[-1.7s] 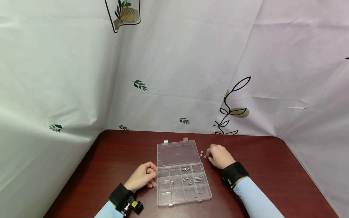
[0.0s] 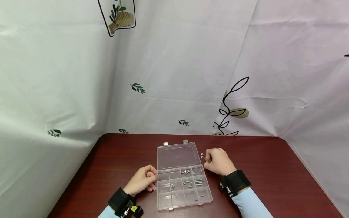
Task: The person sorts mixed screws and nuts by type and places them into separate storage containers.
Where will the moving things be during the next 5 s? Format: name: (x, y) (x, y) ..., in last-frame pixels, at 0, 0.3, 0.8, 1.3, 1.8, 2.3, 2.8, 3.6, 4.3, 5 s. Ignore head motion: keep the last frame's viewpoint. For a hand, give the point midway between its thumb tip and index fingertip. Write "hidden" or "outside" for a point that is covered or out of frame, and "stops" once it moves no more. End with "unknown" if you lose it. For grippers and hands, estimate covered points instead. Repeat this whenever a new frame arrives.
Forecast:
small silver nut: hidden (191, 170) (180, 178) (180, 182) (180, 186) (180, 186) (180, 186) (180, 186) (180, 186) hidden
small silver nut: (205, 158) (205, 158) (205, 158) (205, 158) (205, 158) hidden hidden hidden (181, 176) hidden
right hand: (211, 164) (195, 171) (181, 181) (176, 177) (205, 157) (209, 163) (211, 165) (203, 165) (183, 179) (184, 167)

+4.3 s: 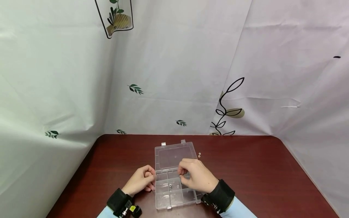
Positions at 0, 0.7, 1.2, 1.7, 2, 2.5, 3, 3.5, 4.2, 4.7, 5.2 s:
small silver nut: (200, 153) (200, 153) (200, 153) (200, 155) (202, 156) (197, 159) (192, 162) (186, 165) hidden hidden hidden
right hand: (181, 178) (182, 166) (200, 154) (202, 156) (204, 158) (205, 160) (206, 161) (189, 168) (177, 167) (195, 156) (200, 158)

